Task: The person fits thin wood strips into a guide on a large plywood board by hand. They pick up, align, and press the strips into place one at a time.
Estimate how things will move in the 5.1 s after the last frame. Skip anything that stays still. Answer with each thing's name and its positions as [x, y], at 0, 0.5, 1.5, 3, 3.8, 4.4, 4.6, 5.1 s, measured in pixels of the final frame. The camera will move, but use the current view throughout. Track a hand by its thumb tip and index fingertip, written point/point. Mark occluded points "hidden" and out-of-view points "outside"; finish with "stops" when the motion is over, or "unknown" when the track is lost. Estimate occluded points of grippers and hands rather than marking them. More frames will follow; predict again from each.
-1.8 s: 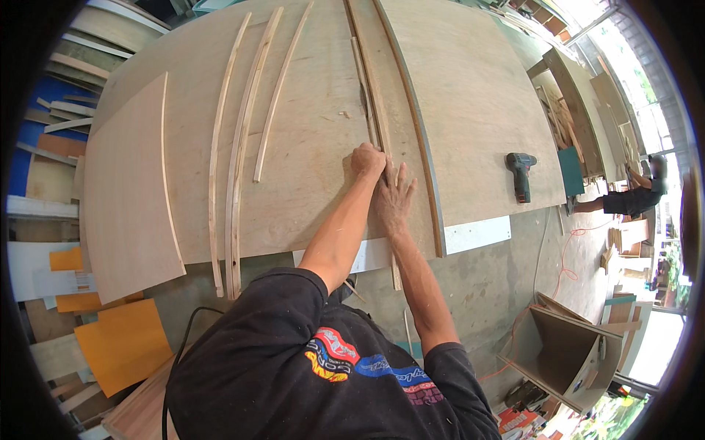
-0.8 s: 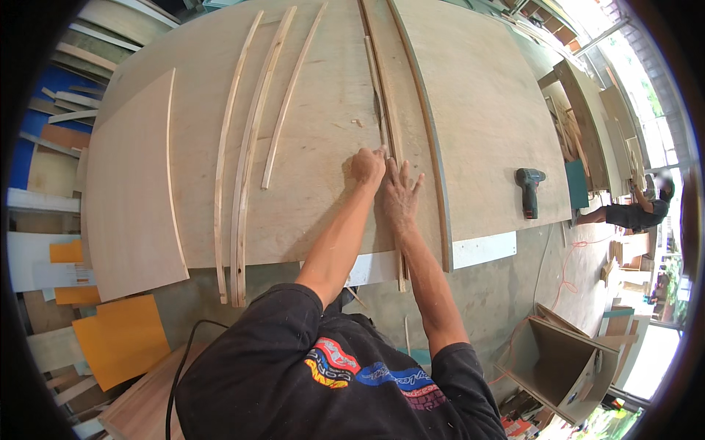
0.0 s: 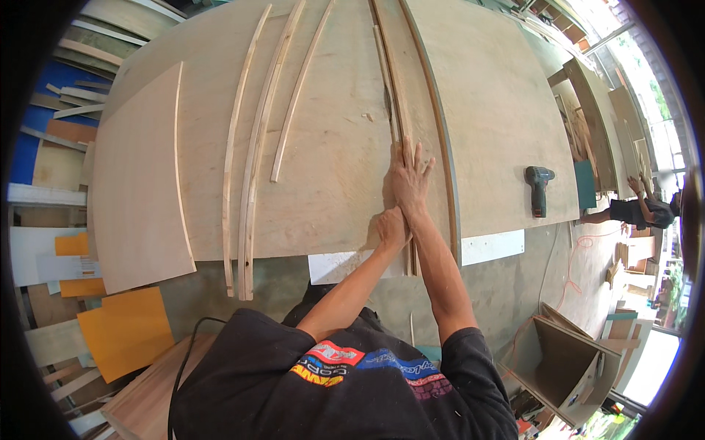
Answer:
short wood strip: [401, 181] [396, 181] [398, 173] [399, 157] [396, 156] [396, 152] [398, 143] [396, 133]
short wood strip: [383, 63] [381, 59] [379, 55] [381, 49] [380, 52] [381, 48] [381, 44] [380, 39]
left hand: [401, 211]/[398, 215] [400, 199]/[398, 209] [414, 195]/[401, 182] [409, 185]/[400, 183] [402, 185]/[399, 156] [403, 176]/[396, 150] [402, 171]/[396, 145] [400, 161]/[397, 144]
right hand: [400, 169]/[400, 147] [397, 159]/[400, 143] [399, 164]/[400, 146] [399, 160]/[400, 142] [415, 251]/[410, 226] [416, 236]/[409, 211] [414, 229]/[409, 206] [413, 220]/[408, 194]

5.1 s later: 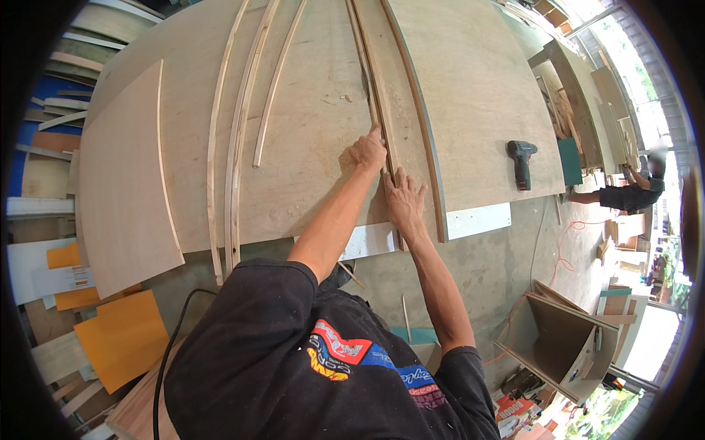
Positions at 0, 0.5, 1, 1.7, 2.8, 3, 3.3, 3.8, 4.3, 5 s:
short wood strip: [374, 114] [373, 110] [373, 106] [373, 98] [370, 86] [371, 84] [371, 83] [369, 80] [367, 80] [370, 88]
short wood strip: [356, 25] [354, 22] [352, 18] [350, 14] [347, 7] [348, 7] [348, 9] [345, 3] outside [348, 10]
left hand: [380, 141]/[376, 125] [381, 142]/[377, 122] [384, 148]/[380, 129] [380, 150]/[381, 132] [345, 215]/[349, 209] [340, 211]/[344, 206] [337, 219]/[341, 213] [310, 162]/[311, 169] [344, 28]/[341, 30] [359, 44]/[356, 48]
right hand: [396, 198]/[390, 173] [396, 191]/[390, 165] [392, 181]/[389, 159] [387, 165]/[387, 147] [383, 143]/[383, 127] [383, 139]/[384, 124] [384, 139]/[382, 121] [385, 136]/[381, 117] [386, 151]/[385, 143] [386, 147]/[395, 147]

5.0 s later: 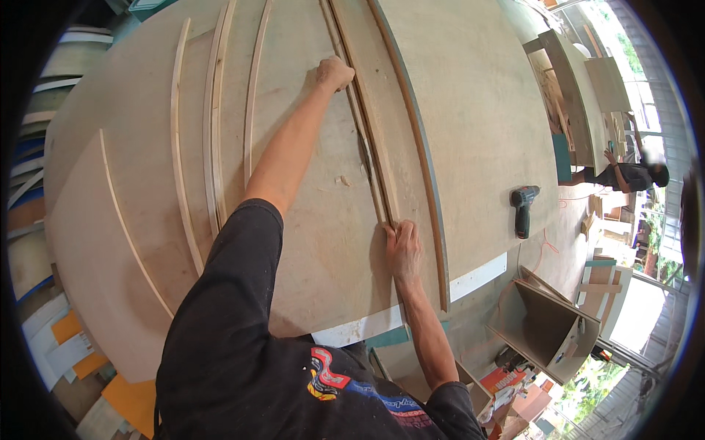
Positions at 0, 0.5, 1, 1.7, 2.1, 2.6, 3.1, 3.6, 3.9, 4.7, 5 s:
short wood strip: [367, 148] [367, 144] [368, 149] [365, 137] [368, 135] [370, 135] [369, 130] [369, 130] [368, 129] stops
short wood strip: [331, 26] [332, 25] [334, 30] [333, 26] [334, 27] [338, 37] [340, 39] [341, 41] [342, 44] [339, 42] [339, 39]
left hand: [347, 75]/[343, 81] [345, 70]/[338, 70] [347, 83]/[342, 84] [353, 73]/[342, 72] [355, 72]/[344, 73] [354, 70]/[345, 72] [354, 65]/[344, 67] [354, 65]/[344, 66] [355, 63]/[342, 64] [351, 59]/[338, 60] [351, 57]/[343, 59]
right hand: [391, 228]/[400, 229] [389, 221]/[400, 219] [387, 218]/[399, 224] [386, 210]/[400, 224] [392, 223]/[400, 223] [395, 225]/[400, 224] [395, 228]/[401, 225] [393, 213]/[403, 226] [389, 202]/[401, 213] [385, 190]/[397, 193] [386, 190]/[397, 195]

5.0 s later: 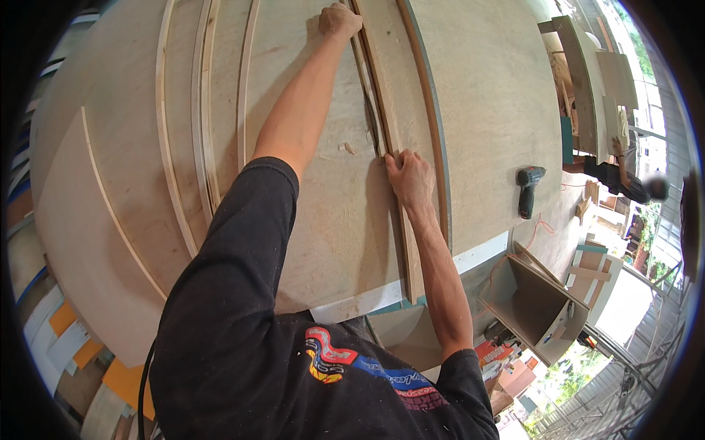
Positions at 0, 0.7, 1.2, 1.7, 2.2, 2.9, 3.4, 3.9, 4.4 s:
short wood strip: [368, 86] [364, 78] [361, 65] [347, 26] [358, 34] [244, 94] [208, 125] [210, 109] [179, 259]
short wood strip: outside outside outside outside outside outside outside outside [176, 101]
left hand: [353, 14]/[344, 17] [345, 9]/[338, 11] [347, 2]/outside outside outside [233, 31]/[225, 26] [204, 52]/[191, 49] [225, 37]/[210, 39] [139, 173]/[156, 179]
right hand: [390, 157]/[401, 163] [384, 150]/[400, 165] [407, 215]/[414, 212] [390, 259]/[413, 244] [392, 261]/[413, 246] [395, 256]/[413, 242] [396, 257]/[414, 241] [397, 260]/[412, 245] [392, 266]/[408, 251]

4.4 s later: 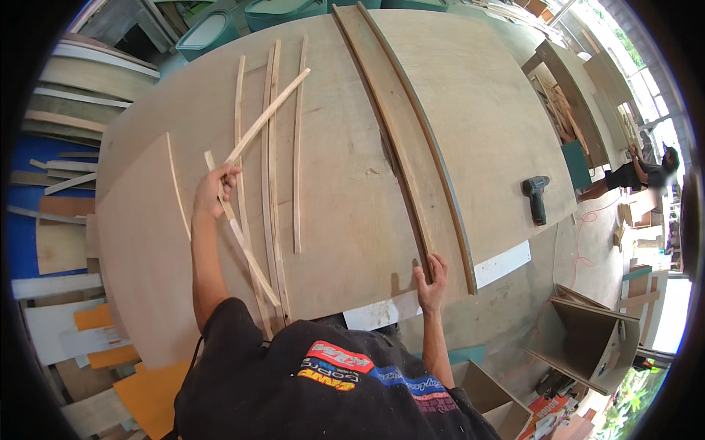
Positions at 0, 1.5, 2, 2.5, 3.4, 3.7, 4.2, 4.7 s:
short wood strip: [239, 233] [270, 395] [250, 399] [261, 367] [261, 366] [263, 353] [250, 344] [257, 295]
short wood strip: [268, 113] [313, 313] [306, 294] [283, 298] [277, 295] [261, 273] [199, 244] [215, 192]
left hand: [229, 160]/[237, 170] [298, 371]/[289, 346] [279, 364]/[269, 346] [278, 363]/[270, 353] [275, 360]/[265, 339] [268, 348]/[273, 336] [229, 286]/[237, 285] [227, 233]/[233, 237]
right hand: [417, 269]/[430, 256] [294, 336]/[291, 323] [280, 313]/[294, 307] [265, 314]/[278, 310] [263, 314]/[273, 307] [258, 303]/[267, 297] [228, 287]/[235, 266] [299, 323]/[311, 317]

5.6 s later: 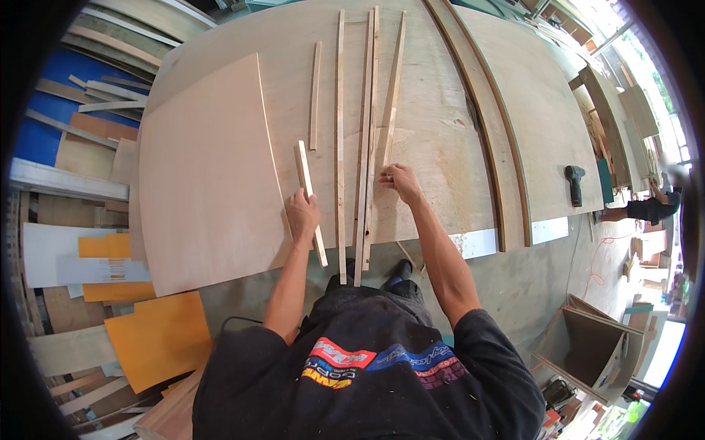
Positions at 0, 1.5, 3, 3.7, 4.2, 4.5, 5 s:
short wood strip: [312, 203] [306, 189] stops
medium thin wood strip: [393, 90] [484, 297] [456, 204] [439, 199] [431, 169] [449, 140] [420, 164]
long thin wood strip: [339, 143] [322, 128] stops
pair of long wood strips: [366, 141] [366, 141] [343, 125] [343, 124] [334, 121] stops
left hand: [315, 198]/[300, 185] [320, 177]/[314, 165] [350, 196]/[339, 186] [352, 197]/[341, 187] [340, 186]/[330, 177] [341, 180]/[330, 171] [345, 185]/[335, 174]
right hand: [389, 167]/[386, 172] [451, 329]/[443, 339] [454, 304]/[451, 321] [458, 301]/[456, 318] [469, 262]/[470, 270] [476, 256]/[473, 263] [451, 268]/[448, 276]

